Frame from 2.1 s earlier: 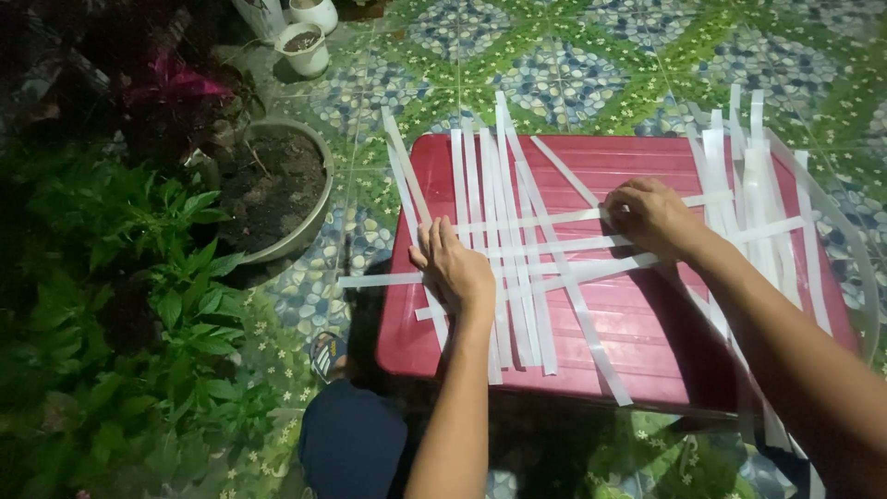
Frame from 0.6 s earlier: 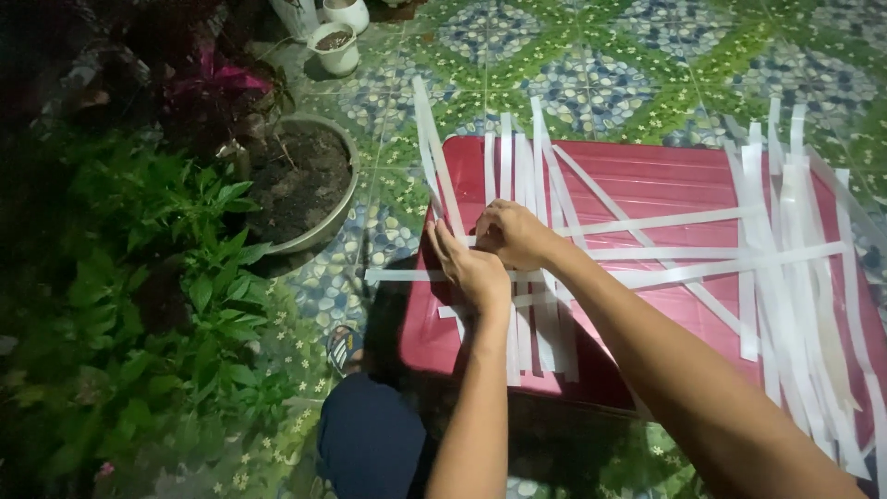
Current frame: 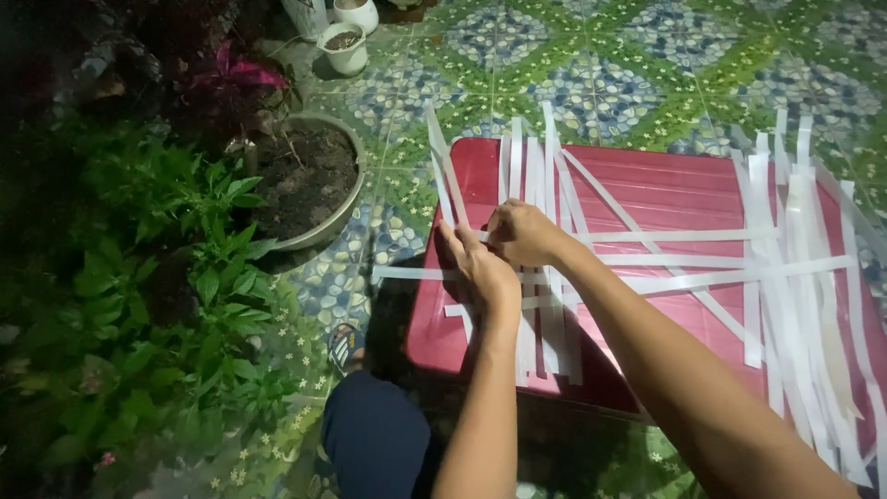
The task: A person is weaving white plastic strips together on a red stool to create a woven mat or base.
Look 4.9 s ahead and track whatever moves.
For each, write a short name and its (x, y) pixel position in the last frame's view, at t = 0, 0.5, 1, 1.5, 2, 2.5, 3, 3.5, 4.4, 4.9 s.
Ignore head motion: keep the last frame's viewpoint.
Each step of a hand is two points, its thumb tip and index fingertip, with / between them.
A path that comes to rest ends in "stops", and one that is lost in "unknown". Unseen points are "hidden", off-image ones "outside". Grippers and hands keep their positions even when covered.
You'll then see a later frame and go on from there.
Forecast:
left hand: (482, 250)/(463, 227) (471, 253)/(444, 228) (436, 254)/(423, 219) (446, 280)/(455, 249) (453, 274)/(451, 240) (453, 270)/(452, 240) (456, 269)/(452, 238) (454, 269)/(447, 239) (451, 267)/(460, 239) (449, 266)/(461, 239)
right hand: (489, 247)/(487, 233) (481, 240)/(485, 234) (480, 243)/(488, 235) (481, 244)/(486, 236) (469, 243)/(468, 229) (469, 269)/(463, 237) (473, 265)/(473, 239) (474, 243)/(468, 244) (481, 249)/(467, 223) (505, 246)/(493, 227)

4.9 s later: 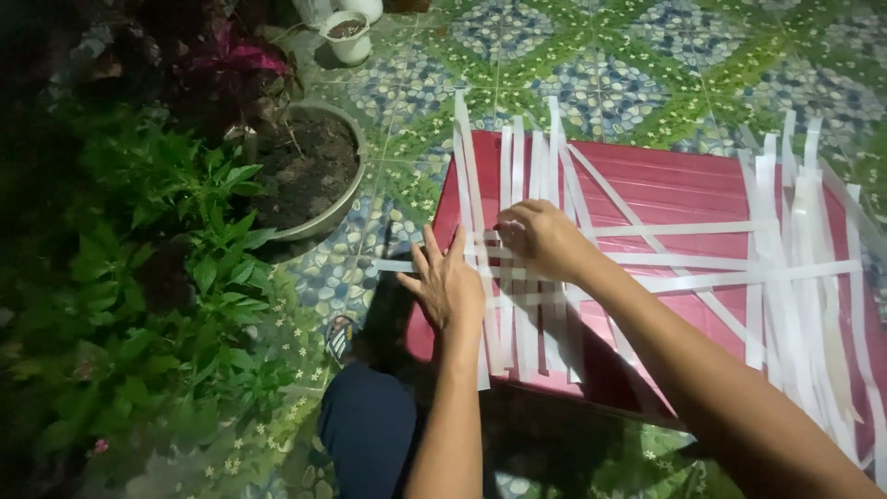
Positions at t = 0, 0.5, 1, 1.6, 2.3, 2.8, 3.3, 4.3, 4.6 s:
right hand: (509, 239)/(497, 219) (570, 226)/(556, 198) (597, 264)/(592, 233) (503, 285)/(506, 248) (501, 291)/(494, 257) (516, 311)/(500, 284) (495, 298)/(500, 262) (497, 295)/(501, 261) (511, 292)/(518, 256)

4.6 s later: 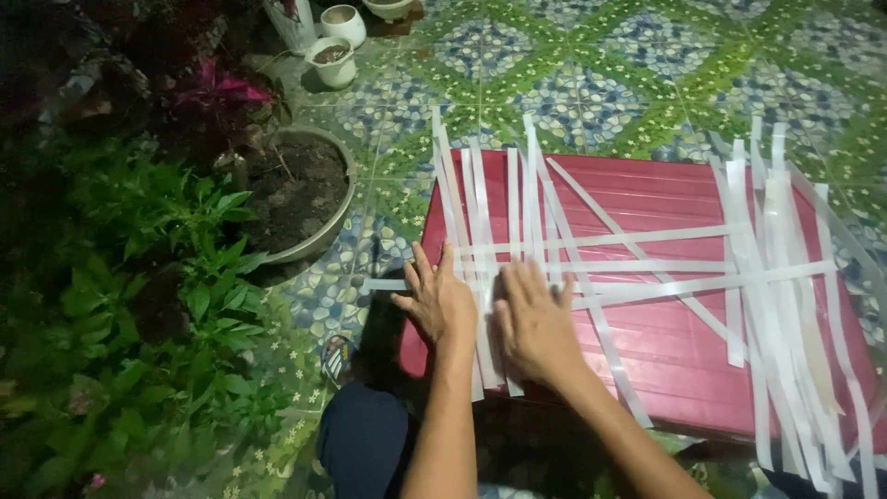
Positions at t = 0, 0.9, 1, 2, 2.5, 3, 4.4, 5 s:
right hand: (498, 305)/(504, 269) (532, 310)/(527, 277) (528, 312)/(522, 279) (530, 313)/(524, 285) (544, 321)/(548, 292) (553, 326)/(555, 294) (565, 334)/(551, 288) (501, 293)/(497, 268)

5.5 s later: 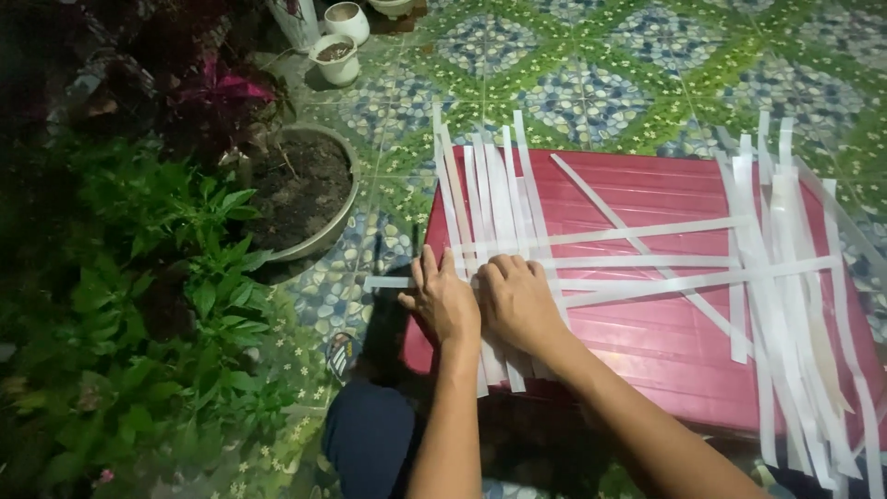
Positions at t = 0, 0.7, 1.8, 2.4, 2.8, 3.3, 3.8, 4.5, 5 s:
woven white plastic strips: (504, 273) (504, 273) (505, 275) (506, 274) (507, 274) (507, 275) (510, 276) (598, 278) (870, 379)
left hand: (446, 275)/(451, 253) (445, 274)/(450, 254) (453, 274)/(449, 257) (451, 268)/(450, 264) (452, 265)/(451, 253) (459, 256)/(458, 240) (475, 256)/(480, 243) (590, 274)/(574, 254) (832, 382)/(831, 346)
right hand: (485, 294)/(484, 282) (495, 318)/(484, 281) (492, 314)/(492, 291) (488, 310)/(485, 266) (494, 319)/(484, 276) (496, 322)/(489, 283) (501, 316)/(491, 279) (582, 329)/(562, 294) (769, 420)/(751, 358)

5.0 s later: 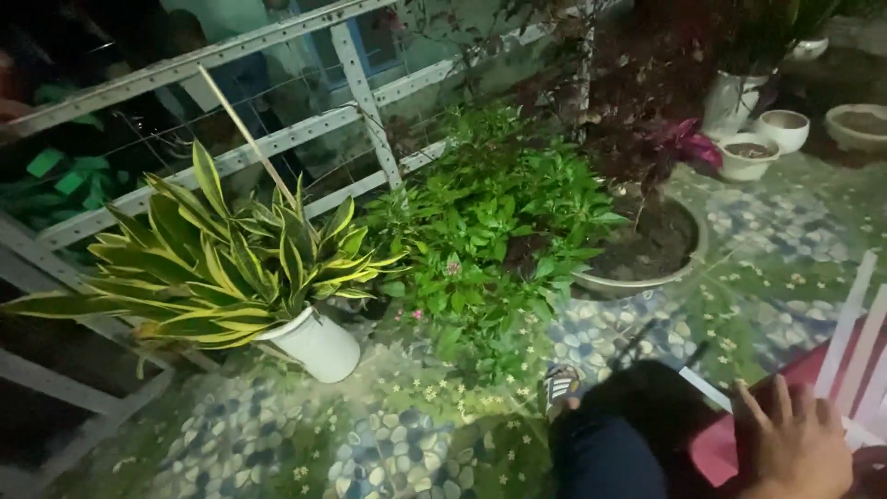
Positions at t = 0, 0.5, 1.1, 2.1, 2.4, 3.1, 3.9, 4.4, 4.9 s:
woven white plastic strips: (854, 395) (573, 326) (524, 321) stops
left hand: (817, 400)/(811, 365) (545, 326)/(538, 299) (481, 316)/(484, 294) (482, 311)/(487, 309) (482, 313)/(487, 310) (482, 317)/(489, 314) (493, 310)/(501, 309) (497, 312)/(504, 306) (495, 310)/(503, 314)
right hand: (767, 443)/(743, 381) (559, 359)/(557, 332) (540, 315)/(538, 283) (544, 293)/(546, 296) (542, 293)/(545, 296) (546, 298)/(547, 282) (545, 312)/(548, 301) stops

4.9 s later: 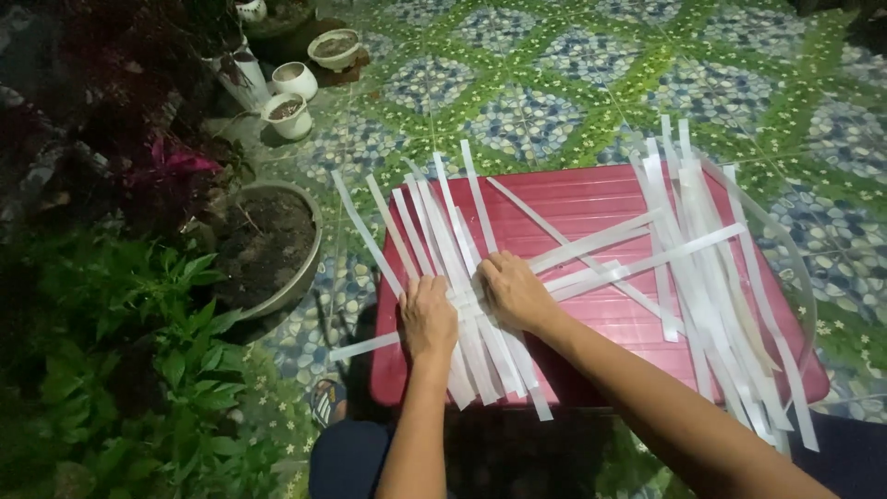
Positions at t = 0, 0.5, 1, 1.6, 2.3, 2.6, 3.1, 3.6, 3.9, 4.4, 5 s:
woven white plastic strips: (467, 298) (469, 298) (468, 300) (469, 300) (469, 304) (475, 303) (487, 300) (491, 306) (495, 305) (495, 303) (502, 299)
left hand: (437, 294)/(445, 296) (437, 296)/(444, 300) (438, 299)/(444, 301) (439, 299)/(444, 301) (445, 295)/(450, 298) (453, 294)/(452, 293) (474, 286)/(471, 286) (498, 307)/(492, 294) (497, 295)/(489, 276) (506, 300)/(491, 271) (490, 295)/(488, 276)
right hand: (485, 284)/(485, 282) (486, 281)/(485, 283) (484, 279)/(486, 286) (484, 277)/(486, 286) (485, 284)/(485, 284) (489, 281)/(482, 279) (473, 258)/(464, 254) (404, 305)/(416, 296) (410, 311)/(419, 295) (554, 243)/(547, 223) (579, 253)/(573, 239)

